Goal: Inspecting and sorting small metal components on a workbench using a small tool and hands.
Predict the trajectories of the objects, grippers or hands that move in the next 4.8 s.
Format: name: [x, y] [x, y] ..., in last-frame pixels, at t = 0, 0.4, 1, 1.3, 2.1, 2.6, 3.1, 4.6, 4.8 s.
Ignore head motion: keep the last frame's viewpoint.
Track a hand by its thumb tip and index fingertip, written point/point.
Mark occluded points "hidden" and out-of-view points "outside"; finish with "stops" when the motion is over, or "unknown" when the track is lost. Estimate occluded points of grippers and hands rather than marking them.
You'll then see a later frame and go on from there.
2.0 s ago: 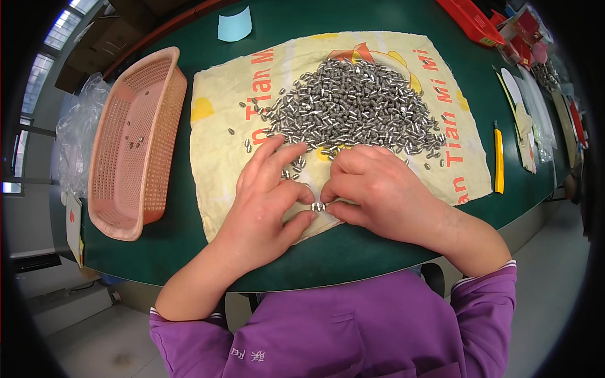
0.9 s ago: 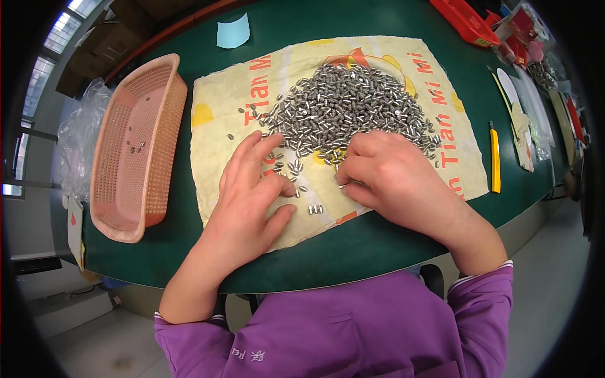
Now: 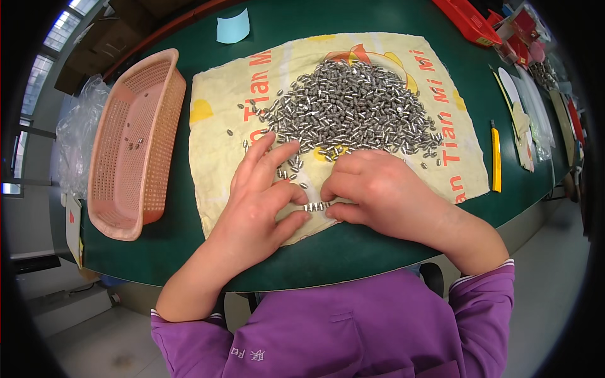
small bunch of silver oval beads: [316, 206] [316, 206] [314, 207] [313, 207] [306, 208] [303, 209] [297, 210] [306, 208] [306, 208]
silver oval metal bead: [305, 208] [306, 208] [304, 208] [304, 208] [295, 209] [292, 210] [292, 210] [263, 222] [262, 220]
left hand: [299, 216]/[297, 202] [300, 217]/[298, 203] [293, 220]/[281, 207] [292, 221]/[281, 209] [289, 221]/[280, 211] [286, 221]/[276, 211] [279, 224]/[272, 210] [257, 229]/[254, 217] [255, 227]/[252, 213]
right hand: [337, 212]/[336, 198] [338, 209]/[338, 197] [352, 209]/[347, 204] [350, 215]/[337, 208] [341, 214]/[321, 202] [340, 221]/[323, 211] [334, 221]/[315, 212] [500, 125]/[508, 103] [498, 142]/[509, 125]

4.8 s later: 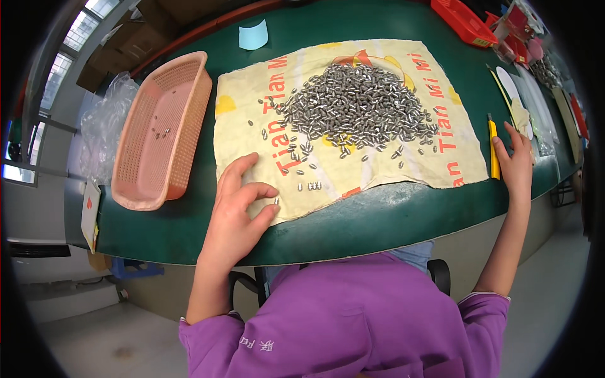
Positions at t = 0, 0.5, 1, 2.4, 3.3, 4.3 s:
yellow utility knife: [493, 148] [501, 139] [313, 215] [290, 201] [286, 203] [290, 195]
left hand: [269, 208]/[268, 194] [273, 206]/[270, 201] [276, 205]/[271, 204] stops
right hand: [499, 137]/[509, 121] [498, 142]/[504, 125] [331, 233]/[312, 203] [325, 231]/[300, 199] [319, 233]/[296, 202] [319, 230]/[298, 200]

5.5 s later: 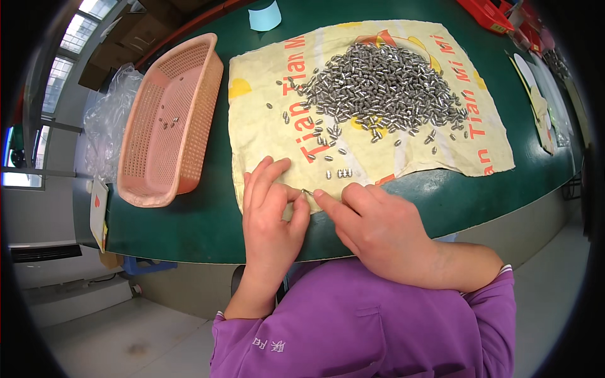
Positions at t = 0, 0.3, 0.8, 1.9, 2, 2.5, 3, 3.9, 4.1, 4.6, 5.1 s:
yellow utility knife: [310, 194] [316, 185] [311, 194] [466, 147] [513, 124] [521, 137] stops
small bunch of silver oval beads: [344, 173] [344, 173] [344, 173] [344, 173] [344, 173] [344, 173] [334, 176] [329, 177] [328, 178] stops
silver oval metal bead: [302, 192] [302, 191] [303, 192] [299, 190] [300, 190] [319, 173] hidden hidden hidden hidden hidden
left hand: [299, 197]/[294, 199] [299, 196]/[295, 199] [300, 197]/[295, 199] [295, 195]/[289, 192] [295, 193]/[290, 187] [311, 179]/[308, 169] [315, 190]/[306, 176] [316, 193]/[309, 176] [313, 195]/[308, 178] stops
right hand: [347, 226]/[322, 192] [347, 222]/[325, 188] [344, 227]/[321, 193] [459, 154]/[457, 118] [510, 134]/[511, 106] [517, 118]/[518, 98] [378, 194]/[350, 176] [382, 197]/[355, 177] [379, 198]/[351, 178] [371, 197]/[340, 178] [371, 197]/[342, 177]

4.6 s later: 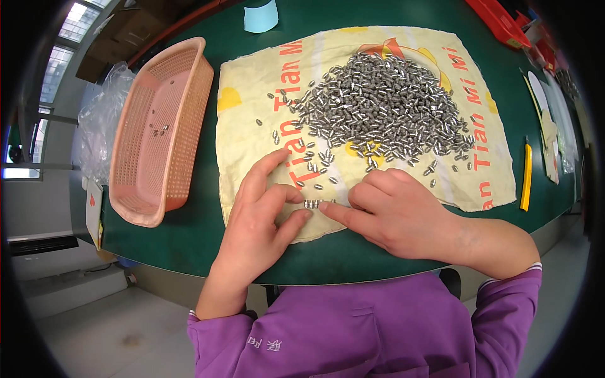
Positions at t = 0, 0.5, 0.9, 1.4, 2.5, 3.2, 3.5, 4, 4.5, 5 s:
left hand: [301, 216]/[295, 200] [305, 215]/[292, 202] [301, 220]/[303, 207] [304, 220]/[314, 205] [301, 223]/[319, 205] [303, 224]/[324, 205] [303, 224]/[325, 205] [288, 212]/[284, 205] [296, 215]/[291, 207] [299, 217]/[300, 206]

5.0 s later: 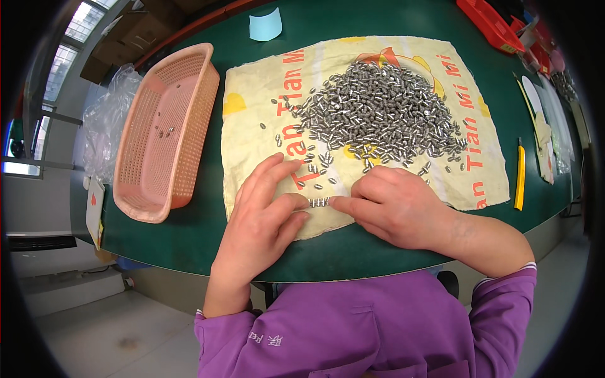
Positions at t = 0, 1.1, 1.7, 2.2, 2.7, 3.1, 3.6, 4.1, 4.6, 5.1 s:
small bunch of silver oval beads: [320, 202] [324, 202] [325, 199] [322, 206] [326, 204] [327, 209] [328, 209] [330, 210] [317, 217] [311, 208]
left hand: [299, 216]/[300, 205] [302, 207]/[301, 194] [314, 205]/[315, 193] [318, 214]/[317, 199] [320, 212]/[317, 173] [321, 216]/[320, 175] [320, 215]/[322, 179] [319, 213]/[323, 179] [305, 199]/[324, 196] [288, 185]/[332, 185]
right hand: [359, 218]/[334, 203] [355, 204]/[353, 196] [337, 207]/[337, 196] [337, 216]/[340, 204] [340, 215]/[342, 202] [338, 217]/[343, 205] [337, 218]/[338, 205] [335, 216]/[334, 206] [327, 223]/[328, 211] [331, 189]/[323, 181]

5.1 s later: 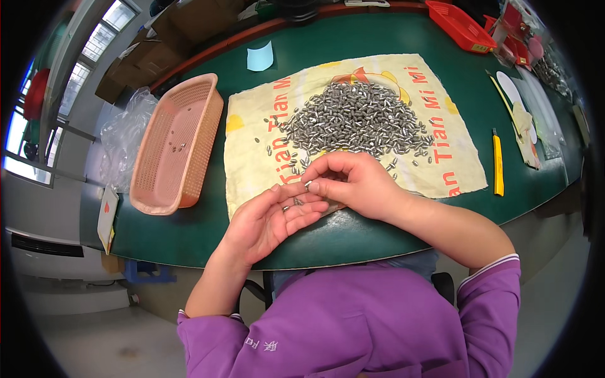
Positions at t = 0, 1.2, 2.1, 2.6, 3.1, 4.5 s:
small bunch of silver oval beads: [294, 203] hidden [176, 147] stops
left hand: [274, 185]/[312, 185] [144, 142]/[149, 138] [304, 191]/[307, 144] [309, 197]/[319, 155] [308, 196]/[320, 158] [303, 198]/[319, 164]
right hand: [308, 186]/[303, 181] [328, 150]/[318, 139] [335, 176]/[326, 166] [334, 188]/[333, 184] [336, 187]/[332, 182] [332, 192]/[329, 188]

